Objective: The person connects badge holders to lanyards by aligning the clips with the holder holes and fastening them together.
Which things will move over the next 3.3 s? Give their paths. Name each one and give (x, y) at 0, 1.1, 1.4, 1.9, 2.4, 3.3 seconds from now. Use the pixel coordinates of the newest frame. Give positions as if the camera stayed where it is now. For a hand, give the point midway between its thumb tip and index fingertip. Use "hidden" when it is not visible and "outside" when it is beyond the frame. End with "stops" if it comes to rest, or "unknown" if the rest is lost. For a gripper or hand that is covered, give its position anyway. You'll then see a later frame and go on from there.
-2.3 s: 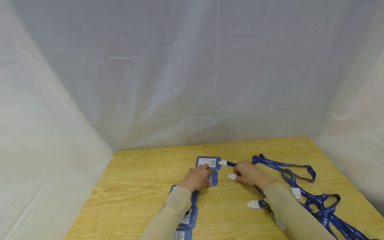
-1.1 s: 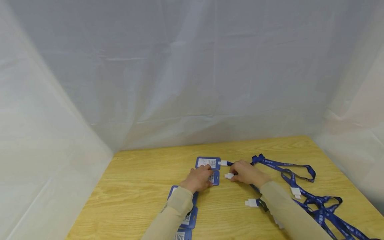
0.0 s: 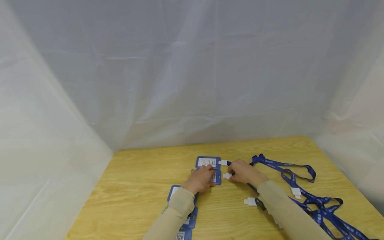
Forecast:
blue lanyard with white clip: (253, 188) (235, 178) (234, 177) (235, 177) (236, 177) (239, 177)

